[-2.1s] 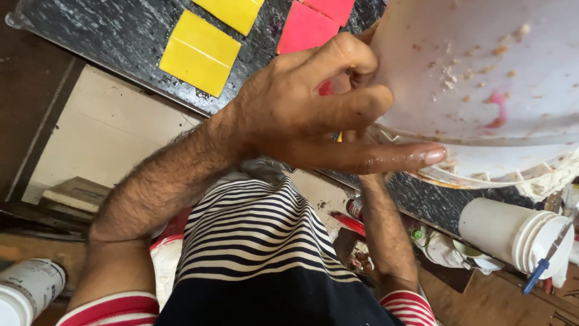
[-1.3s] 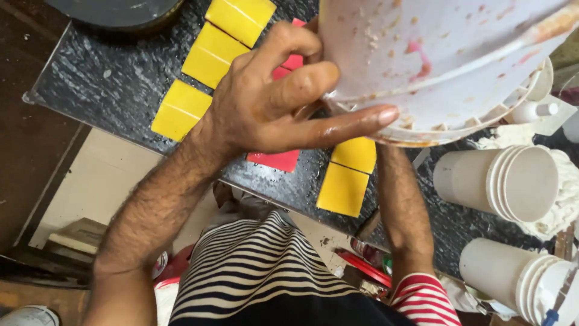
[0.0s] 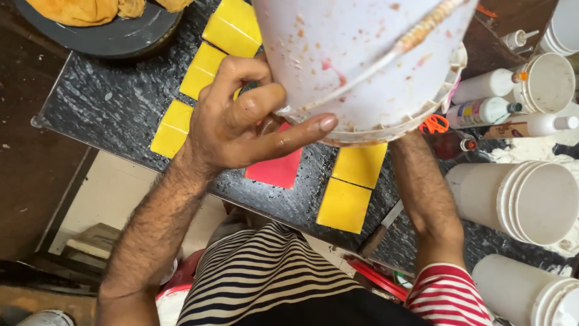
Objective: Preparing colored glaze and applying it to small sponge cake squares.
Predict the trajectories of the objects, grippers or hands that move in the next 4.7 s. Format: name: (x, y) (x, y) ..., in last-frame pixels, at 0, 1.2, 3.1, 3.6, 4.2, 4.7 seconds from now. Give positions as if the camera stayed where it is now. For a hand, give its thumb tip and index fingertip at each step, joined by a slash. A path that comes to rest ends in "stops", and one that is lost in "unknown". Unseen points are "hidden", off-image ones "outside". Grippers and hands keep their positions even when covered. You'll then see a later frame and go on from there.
stained white bucket with handle: (362, 63) (279, 56) hidden hidden hidden hidden
small pinkish plastic container: hidden (309, 105) outside outside stops
left hand: (285, 104)/(337, 124) (256, 116)/(278, 116) unknown
right hand: (347, 91)/(355, 85) (327, 137)/(332, 139) outside (305, 323)/(306, 319) (340, 316)/(347, 321) (368, 258)/(384, 241)

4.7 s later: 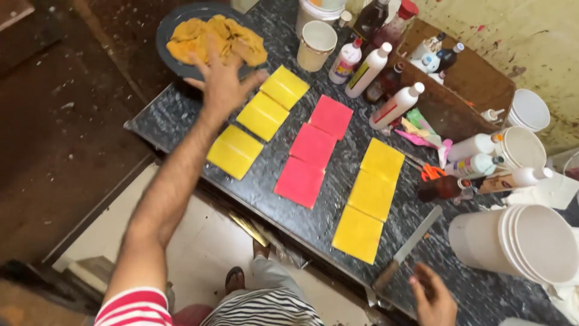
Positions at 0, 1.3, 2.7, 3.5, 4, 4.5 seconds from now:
yellow-orange cloth: (217, 41) (360, 317) outside outside outside outside
left hand: (265, 83)/(244, 46) (347, 307)/(354, 287) outside outside outside (369, 298)/(390, 306)
right hand: (414, 279)/(424, 264) (342, 298)/(341, 280) outside outside outside outside

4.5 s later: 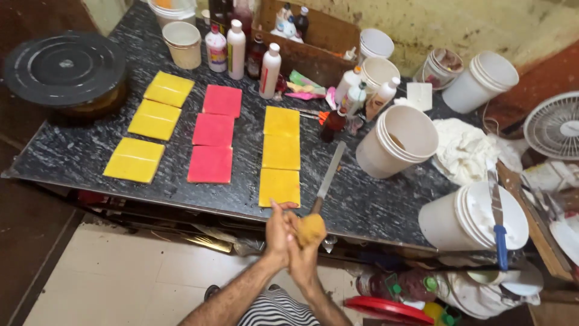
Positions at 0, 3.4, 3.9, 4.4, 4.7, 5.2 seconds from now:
yellow-orange cloth: (310, 229) (146, 225) (145, 238) (144, 252) (141, 248) (141, 245)
white bottle with orange cap: (347, 84) (367, 59) (341, 27) (330, 32) stops
brown syrup bottle: (333, 125) (333, 125) (333, 125) (333, 125) (347, 125) (348, 91)
left hand: (275, 202)/(297, 205) (143, 223)/(149, 220) unknown
right hand: (292, 232)/(304, 220) (380, 49)/(387, 49) (351, 20)/(359, 16) (345, 29)/(349, 20) (355, 112)/(361, 99) (362, 79)/(370, 78)

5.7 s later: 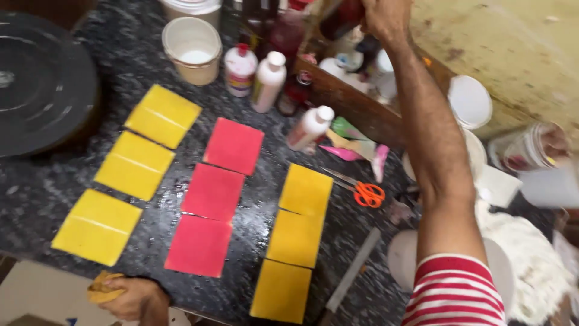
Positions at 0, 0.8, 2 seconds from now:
yellow-orange cloth: (104, 288) (112, 274) (110, 277)
brown syrup bottle: (342, 18) (327, 20) hidden
small dark red bottle: (295, 93) (298, 85) (359, 3)
left hand: (100, 285)/(94, 304) (115, 266)/(113, 281) (111, 269)/(105, 286)
right hand: outside (304, 65)/(309, 49) outside

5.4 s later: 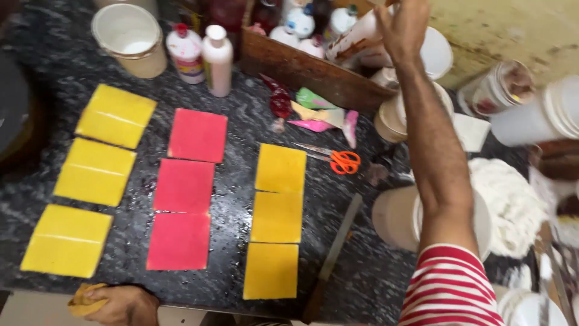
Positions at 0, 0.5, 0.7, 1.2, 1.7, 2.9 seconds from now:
yellow-orange cloth: (87, 300) (102, 287) (102, 282) (99, 278) (98, 284) (89, 283)
white bottle with brown-stained label: (357, 38) (338, 10) stops
white bottle with yellow-green label: (217, 61) (217, 61) (215, 55) (333, 10) (356, 29) (361, 21)
pink-white bottle with red cap: (185, 53) (185, 53) (185, 53) (185, 53) (185, 53) (378, 31)
left hand: (84, 300)/(85, 314) (101, 282)/(91, 294) (103, 275)/(100, 288) (101, 273)/(97, 288) (97, 280)/(97, 294) (98, 266)/(94, 282)
right hand: (380, 9)/outside outside (219, 18)/outside outside (373, 0)/outside (402, 12)/(412, 8)

